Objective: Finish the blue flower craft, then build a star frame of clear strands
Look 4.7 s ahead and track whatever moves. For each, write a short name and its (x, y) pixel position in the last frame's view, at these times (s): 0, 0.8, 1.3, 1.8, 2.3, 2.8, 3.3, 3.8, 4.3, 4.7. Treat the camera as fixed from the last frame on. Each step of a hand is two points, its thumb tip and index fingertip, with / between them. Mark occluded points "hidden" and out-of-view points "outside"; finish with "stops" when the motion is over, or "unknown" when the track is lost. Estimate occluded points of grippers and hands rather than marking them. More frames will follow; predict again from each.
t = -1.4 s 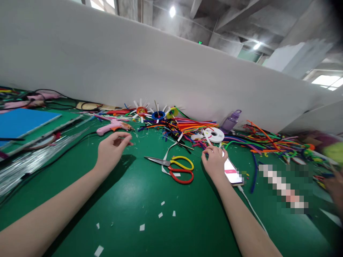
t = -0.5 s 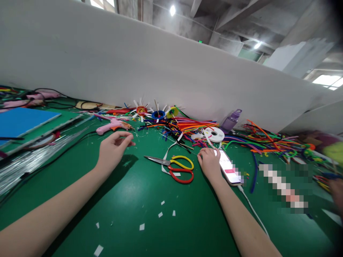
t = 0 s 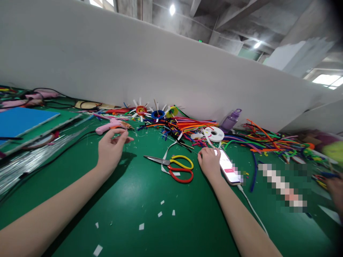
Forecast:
bunch of thin clear strands: hidden (138, 113) hidden hidden hidden (159, 125) (159, 120) stops
left hand: (129, 133)/(127, 132) (145, 129)/(143, 127) (147, 134)/(146, 133) (153, 139)/(152, 139) (156, 143)/(157, 143) stops
right hand: (200, 154)/(200, 154) (197, 153)/(197, 154) (198, 153)/(196, 154) (198, 153)/(196, 154) (191, 142)/(191, 136) (159, 127)/(158, 125) (158, 125)/(157, 125) stops

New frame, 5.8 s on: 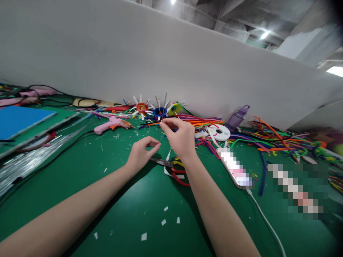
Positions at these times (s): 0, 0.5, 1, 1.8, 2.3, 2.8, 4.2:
bunch of thin clear strands: (162, 119) (162, 118) (162, 118) (162, 118) (168, 115) (185, 111) (166, 119)
left hand: (160, 145)/(159, 145) (160, 145)/(159, 145) (160, 145)/(159, 145) (160, 145)/(159, 146) (158, 144)/(157, 142) (154, 139)/(154, 139) (163, 148)/(163, 148)
right hand: (163, 123)/(160, 124) (164, 123)/(161, 121) (164, 123)/(161, 120) (163, 122)/(161, 121) (169, 118)/(167, 118) (186, 110)/(185, 109) (167, 122)/(165, 122)

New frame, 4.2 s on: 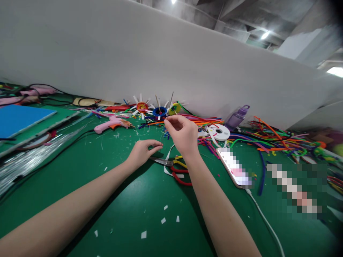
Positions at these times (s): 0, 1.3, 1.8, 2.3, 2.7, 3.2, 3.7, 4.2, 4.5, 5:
bunch of thin clear strands: (166, 119) (171, 116) (171, 128) (167, 160) (162, 161) (158, 162) (158, 162) (158, 168) (160, 179) (156, 201)
left hand: (163, 147)/(163, 147) (158, 141)/(160, 138) (161, 149)/(165, 144) (151, 170)/(152, 162) (142, 160)/(143, 159) (136, 156)/(137, 157) (136, 156)/(137, 156) (139, 159)/(141, 161) (143, 162)/(143, 162) (152, 173)/(153, 171)
right hand: (167, 121)/(165, 121) (173, 116)/(172, 114) (196, 123)/(197, 123) (191, 153)/(191, 153) (185, 160)/(184, 161) (182, 162)/(181, 161) (184, 161)/(181, 162) (184, 161)/(181, 163) (180, 162)/(177, 165) (166, 171)/(163, 173)

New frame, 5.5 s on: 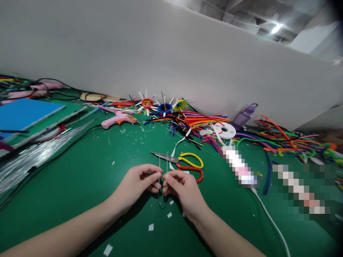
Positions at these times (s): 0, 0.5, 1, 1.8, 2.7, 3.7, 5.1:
bunch of thin clear strands: (162, 207) (162, 209) (162, 210) (162, 216) (157, 204) (160, 198) (160, 200)
left hand: (164, 174)/(163, 174) (165, 175)/(163, 175) (165, 175)/(163, 176) (162, 171)/(164, 177) (157, 163)/(156, 168) (156, 163)/(156, 167) (156, 164)/(160, 166)
right hand: (165, 175)/(163, 179) (163, 177)/(161, 182) (162, 178)/(160, 184) (162, 180)/(160, 185) (159, 188)/(151, 198) (162, 193)/(151, 205) (160, 188)/(149, 200)

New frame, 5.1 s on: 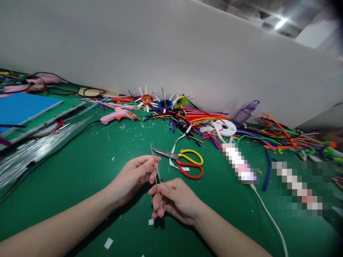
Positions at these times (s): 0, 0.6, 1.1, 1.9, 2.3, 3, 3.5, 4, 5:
bunch of thin clear strands: (160, 196) (158, 194) (160, 191) (162, 194) (159, 192) (161, 189) (162, 187) (161, 181) (157, 182)
left hand: (156, 160)/(160, 161) (158, 163)/(159, 163) (159, 163)/(161, 165) (161, 170)/(162, 174) (156, 166)/(157, 171) (157, 163)/(157, 169) (159, 162)/(159, 164) (152, 157)/(151, 165) (152, 155)/(153, 155)
right hand: (160, 184)/(150, 195) (158, 181)/(146, 193) (158, 182)/(156, 183) (166, 177)/(162, 179) (171, 171)/(165, 180) (175, 164)/(170, 175) (174, 165)/(171, 166) (178, 161)/(175, 169) (188, 166)/(184, 157)

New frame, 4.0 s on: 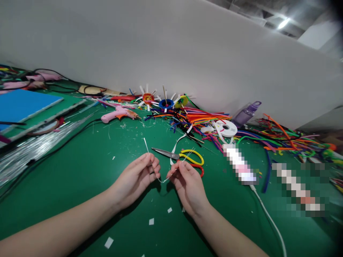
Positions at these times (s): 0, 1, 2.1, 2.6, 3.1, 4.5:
red and yellow handled scissors: (181, 160) (181, 161) (193, 146) (196, 147) stops
left hand: (153, 157)/(153, 165) (153, 155)/(154, 155) (157, 177)/(164, 181) (160, 173)/(166, 175) (156, 157)/(161, 154) (166, 170)/(167, 164)
right hand: (179, 162)/(176, 170) (189, 166)/(185, 157) (200, 152)/(200, 146) (166, 173)/(161, 165) (172, 170)/(170, 168) (177, 167)/(176, 164)

